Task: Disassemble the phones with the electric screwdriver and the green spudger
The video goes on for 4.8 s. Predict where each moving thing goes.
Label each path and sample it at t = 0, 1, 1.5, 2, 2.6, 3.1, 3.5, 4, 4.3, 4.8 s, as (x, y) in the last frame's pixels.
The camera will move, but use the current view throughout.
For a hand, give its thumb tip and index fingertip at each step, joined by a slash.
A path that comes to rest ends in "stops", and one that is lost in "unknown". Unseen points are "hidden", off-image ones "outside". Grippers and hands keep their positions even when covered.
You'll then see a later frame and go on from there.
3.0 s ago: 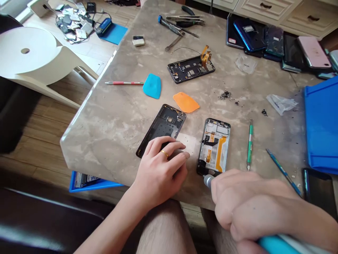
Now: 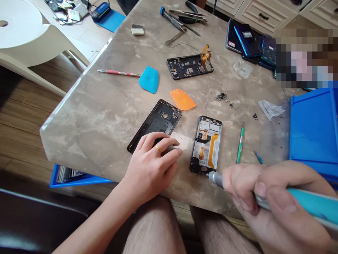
white and teal electric screwdriver: (290, 201) (298, 195) (301, 192) (300, 216) (300, 209) (298, 191) (298, 179) (300, 188) (299, 188) (301, 227)

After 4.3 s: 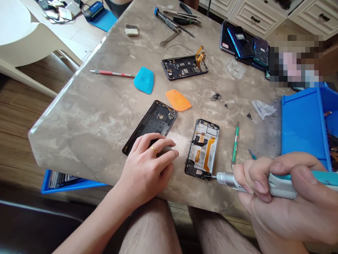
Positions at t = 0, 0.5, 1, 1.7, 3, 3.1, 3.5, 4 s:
white and teal electric screwdriver: (290, 185) (292, 224) (294, 222) (296, 201) (292, 224) (296, 216) (295, 207) (296, 204)
right hand: (293, 165)/(282, 177) (282, 212)/(270, 218) (257, 239)/(263, 211) (290, 183)/(280, 197) (289, 217)/(276, 225) (290, 211)/(277, 220) (297, 190)/(288, 202) (299, 189)/(290, 201)

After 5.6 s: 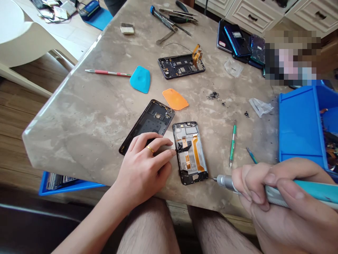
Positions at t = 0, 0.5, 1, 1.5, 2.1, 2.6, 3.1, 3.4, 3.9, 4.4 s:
white and teal electric screwdriver: (293, 194) (292, 221) (306, 169) (260, 150) (261, 144) stops
green spudger: (233, 143) (233, 143) (233, 143) (233, 143) (233, 143) (233, 143) (233, 143) (233, 143) (233, 143) (238, 138)
opened phone with silver midframe: (190, 152) (190, 152) (190, 152) (190, 152) (191, 150) (192, 147) (195, 146) stops
black phone back cover: (148, 126) (148, 126) (148, 126) (148, 126) (148, 126) (148, 126) (148, 126) (155, 127) (159, 131) (159, 132)
small black phone component: hidden hidden hidden hidden hidden hidden (176, 177) (177, 143) (161, 121) (146, 130)
left hand: (166, 155)/(175, 155) (165, 156)/(175, 155) (165, 156)/(175, 154) (166, 156)/(175, 153) (181, 168)/(186, 170) (170, 171)/(182, 177) (168, 169)/(178, 177) (168, 146)/(174, 145) (156, 125)/(161, 116) (157, 121)/(160, 124)
right hand: (287, 176)/(278, 186) (282, 224)/(277, 235) (301, 150)/(307, 146) (247, 140)/(263, 136) (204, 161)/(195, 158) (202, 156)/(194, 158) (201, 154)/(194, 156) (202, 155)/(195, 155) (222, 153)/(221, 153) (227, 152)/(234, 155)

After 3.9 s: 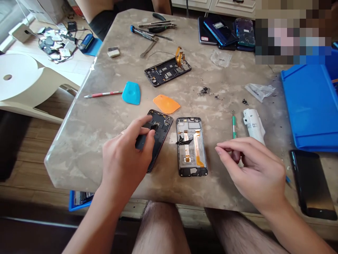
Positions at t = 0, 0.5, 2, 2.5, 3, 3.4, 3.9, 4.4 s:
green spudger: (234, 128) (234, 130) (234, 153) (239, 156) (244, 158) (242, 157) (240, 161) (212, 142)
black phone back cover: (156, 138) (156, 138) (146, 139) stops
small black phone component: (154, 128) (141, 139) (138, 136) stops
left hand: (149, 133)/(151, 124) (149, 129)/(152, 132) (193, 177)/(193, 159) (193, 175)/(193, 160) stops
right hand: (221, 149)/(218, 148) (230, 146)/(238, 147) (207, 160)/(206, 165) (210, 162)/(207, 167) (213, 164)/(209, 168) (211, 164)/(209, 168) (208, 166)/(206, 171) (193, 154)/(198, 154)

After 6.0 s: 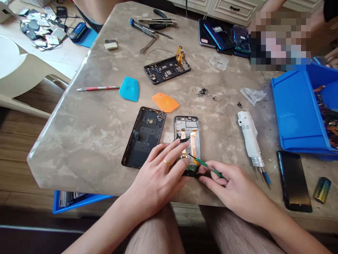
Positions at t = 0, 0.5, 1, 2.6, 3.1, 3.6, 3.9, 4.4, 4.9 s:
green spudger: (210, 169) (240, 153) (278, 133) (248, 160) (229, 139) (215, 124) (208, 116) (212, 111) (205, 124)

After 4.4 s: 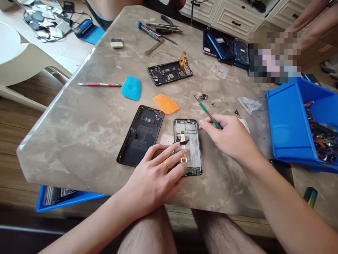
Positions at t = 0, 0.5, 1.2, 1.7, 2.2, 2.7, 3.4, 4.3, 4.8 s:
green spudger: (211, 116) (203, 128) (196, 117) (232, 104) (220, 110) (219, 111) (217, 117) (217, 116) hidden
right hand: (200, 124)/(200, 130) (204, 131)/(195, 132) (203, 124)/(201, 127) (218, 102)/(211, 113) (207, 113)/(205, 121) (206, 113)/(205, 123) (210, 111)/(210, 120) (203, 128)/(208, 133) unknown

